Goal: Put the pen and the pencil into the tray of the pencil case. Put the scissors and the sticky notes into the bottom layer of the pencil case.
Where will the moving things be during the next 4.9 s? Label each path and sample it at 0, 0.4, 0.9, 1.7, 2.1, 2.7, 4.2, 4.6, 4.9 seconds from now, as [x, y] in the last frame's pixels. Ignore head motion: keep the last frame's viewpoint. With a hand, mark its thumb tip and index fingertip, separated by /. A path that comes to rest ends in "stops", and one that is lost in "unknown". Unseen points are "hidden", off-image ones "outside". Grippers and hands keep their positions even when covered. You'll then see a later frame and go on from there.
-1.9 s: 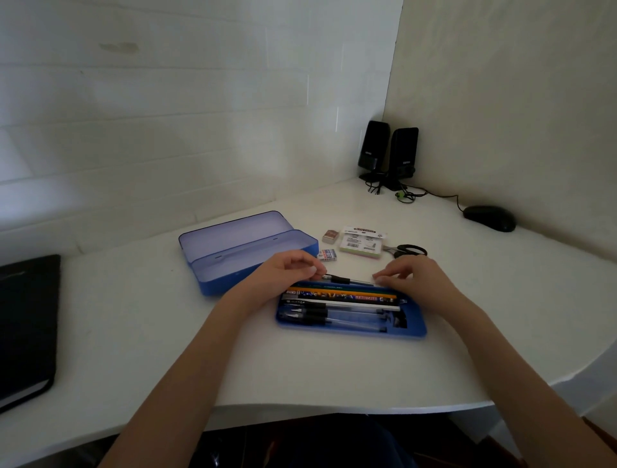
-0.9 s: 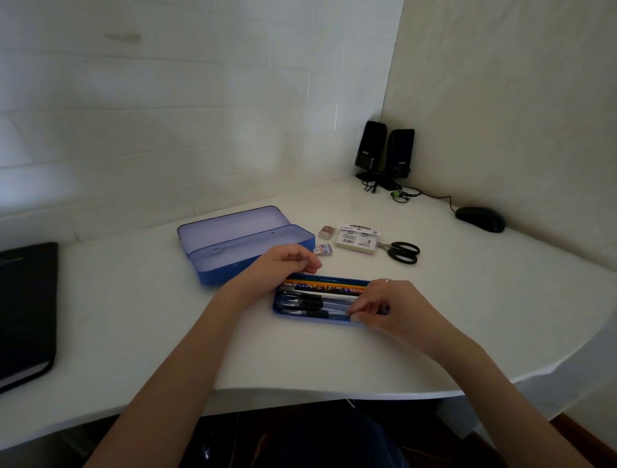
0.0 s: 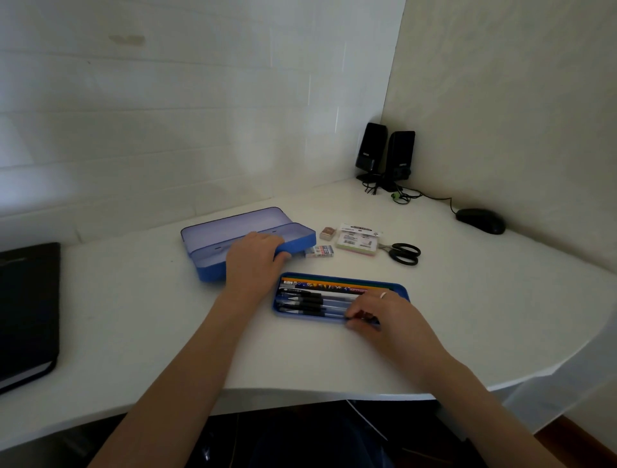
blue hinged pencil case: [248, 242] [236, 209] [238, 229] [295, 273] stops
blue tray of pens and pencils: [339, 299] [302, 279] [291, 257] [274, 223] stops
black-handled scissors: [397, 252] [397, 252] [397, 252] [395, 250] [393, 250] [402, 233] [291, 283] stops
pink sticky note pack: [359, 240] [359, 240] [359, 240] [359, 240] [359, 240] [359, 240] [359, 240] [359, 240] [371, 261]
left hand: [287, 243]/[281, 244] [281, 229]/[275, 228] [278, 255]/[274, 256] [302, 273]/[295, 283] [245, 246]/[228, 229] [228, 248]/[230, 227] stops
right hand: [347, 321]/[343, 317] [321, 295]/[308, 299] [306, 248]/[300, 254] [388, 233]/[379, 227] [401, 248]/[399, 243] [428, 253]/[408, 230] [304, 294]/[295, 290] [345, 245]/[341, 235] [363, 269]/[366, 245]

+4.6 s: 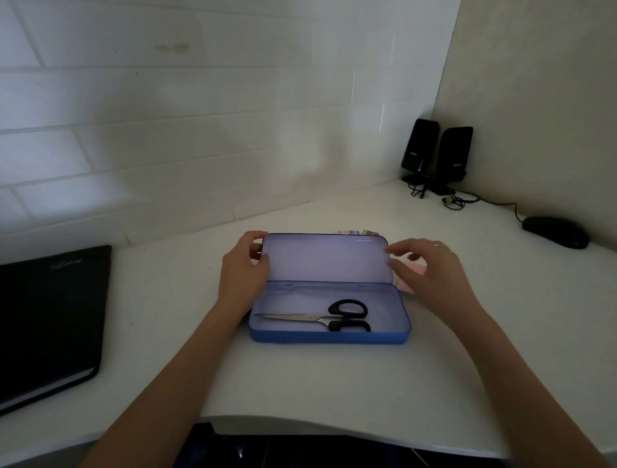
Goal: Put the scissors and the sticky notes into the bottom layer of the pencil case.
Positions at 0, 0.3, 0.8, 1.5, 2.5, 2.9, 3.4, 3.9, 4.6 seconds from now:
black-handled scissors: [326, 317] [326, 317] [326, 317] [326, 317] [326, 317] [326, 317] [324, 312] [329, 317] [317, 326]
pink sticky note pack: [408, 277] [420, 280] [428, 263] [279, 304] [276, 311] [276, 311] [283, 310] [287, 309] [255, 326]
left hand: [262, 254]/[269, 234] [262, 255]/[269, 235] [262, 256]/[268, 235] [265, 259]/[267, 240] [265, 258]/[267, 238] [260, 257]/[266, 236] [311, 282]/[294, 229] [316, 323]/[320, 269] [286, 267]/[286, 241]
right hand: [389, 259]/[385, 248] [408, 286]/[413, 258] [405, 271]/[421, 239] [272, 327]/[271, 277] [270, 323]/[261, 290] [281, 305]/[255, 293] [315, 320]/[316, 302] [319, 323]/[324, 314] [342, 262]/[345, 273]

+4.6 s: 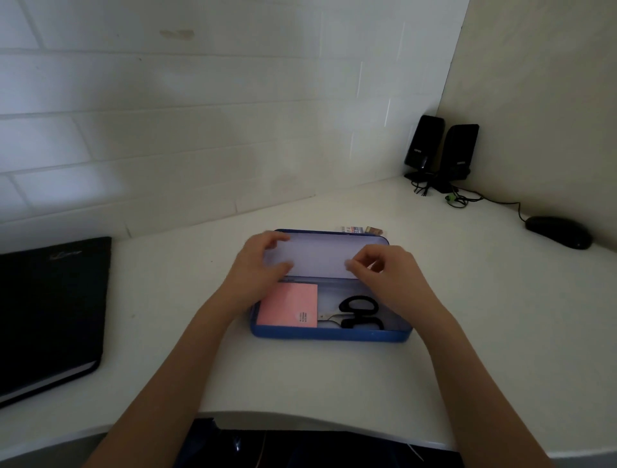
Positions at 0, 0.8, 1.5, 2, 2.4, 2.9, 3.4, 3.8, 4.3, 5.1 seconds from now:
blue hinged pencil case: [331, 283] [296, 295] [300, 294] [299, 292] [301, 292] [302, 291] [302, 290] [300, 291] [297, 289] [294, 289]
small brown eraser: [374, 231] [374, 231] [389, 233] [364, 295] [346, 296] [347, 294] [350, 293] [349, 295] [344, 293] [344, 293]
white eraser in printed sleeve: [353, 230] [353, 230] [353, 230] [353, 230] [353, 230] [353, 230] [353, 230] [353, 230] [349, 228] [361, 283]
left hand: [290, 262]/[290, 236] [234, 244]/[224, 270] [238, 241]/[230, 266] [237, 241]/[230, 267] [237, 241]/[231, 265] [235, 240]/[230, 264] stops
right hand: [347, 258]/[350, 269] [384, 247]/[370, 243] [391, 235]/[383, 235] [353, 281]/[359, 281] [346, 298]/[339, 300] [347, 294]/[332, 291] [355, 291]/[347, 275] [352, 294]/[349, 279] [344, 228]/[347, 236] [356, 273]/[353, 264]

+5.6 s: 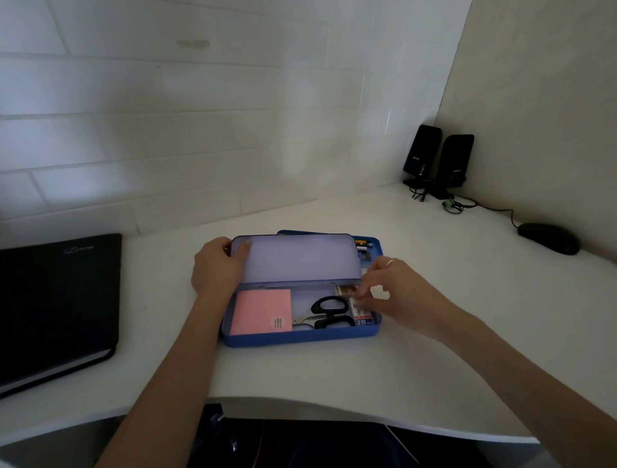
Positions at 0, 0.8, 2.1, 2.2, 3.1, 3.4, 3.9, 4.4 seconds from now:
blue hinged pencil case: [298, 288] [298, 287] [298, 287] [297, 287] [297, 287] [299, 286] [353, 299] [376, 295]
blue tray of pens and pencils: [337, 235] [337, 235] [337, 235] [337, 235] [337, 235] [337, 235] [337, 235] [354, 244]
left hand: [245, 238]/[234, 260] [245, 237]/[236, 258] [245, 238]/[234, 260] [245, 238]/[234, 260] [245, 237]/[235, 259] [243, 237]/[236, 259] [272, 245]/[260, 228] [309, 253]/[304, 222]
right hand: [356, 299]/[354, 299] [351, 305]/[356, 290] [331, 296]/[322, 300] [317, 310]/[304, 310] [295, 329]/[291, 286] [350, 329]/[360, 325] [424, 345]/[435, 346] [446, 339]/[459, 340]

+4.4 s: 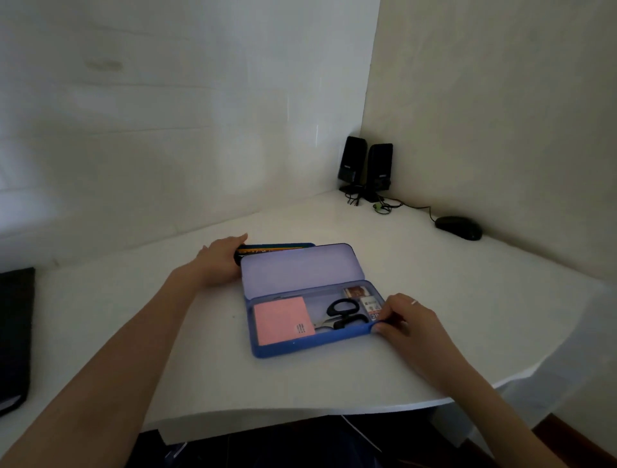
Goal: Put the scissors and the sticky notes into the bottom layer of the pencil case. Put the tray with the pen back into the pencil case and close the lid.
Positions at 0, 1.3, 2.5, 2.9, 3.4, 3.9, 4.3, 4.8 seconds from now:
blue hinged pencil case: [308, 296] [266, 282] [264, 276] stops
blue tray of pens and pencils: [276, 250] [272, 290] [260, 293] [260, 292] stops
left hand: [248, 264]/[243, 235] [271, 304]/[254, 271] [218, 311]/[220, 267] [218, 310]/[219, 270] [192, 269]/[200, 274] [207, 292]/[207, 299] stops
right hand: [374, 327]/[383, 326] [337, 289]/[334, 286] [321, 273]/[313, 260] [320, 276]/[308, 266] [322, 278]/[314, 293] [311, 290]/[307, 304] [301, 291]/[300, 290] [294, 294]/[298, 296]

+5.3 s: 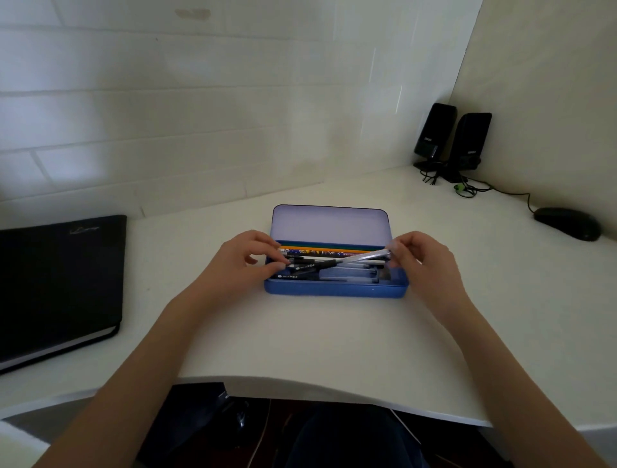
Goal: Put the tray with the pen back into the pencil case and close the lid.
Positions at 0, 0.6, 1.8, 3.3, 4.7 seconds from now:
clear pen with black grip: [337, 262] [351, 250] [323, 262] [335, 256] [317, 266]
right hand: [393, 242]/[388, 251] [411, 235]/[404, 244] [362, 260]/[370, 264] [384, 253]/[379, 257] [346, 270]/[349, 270]

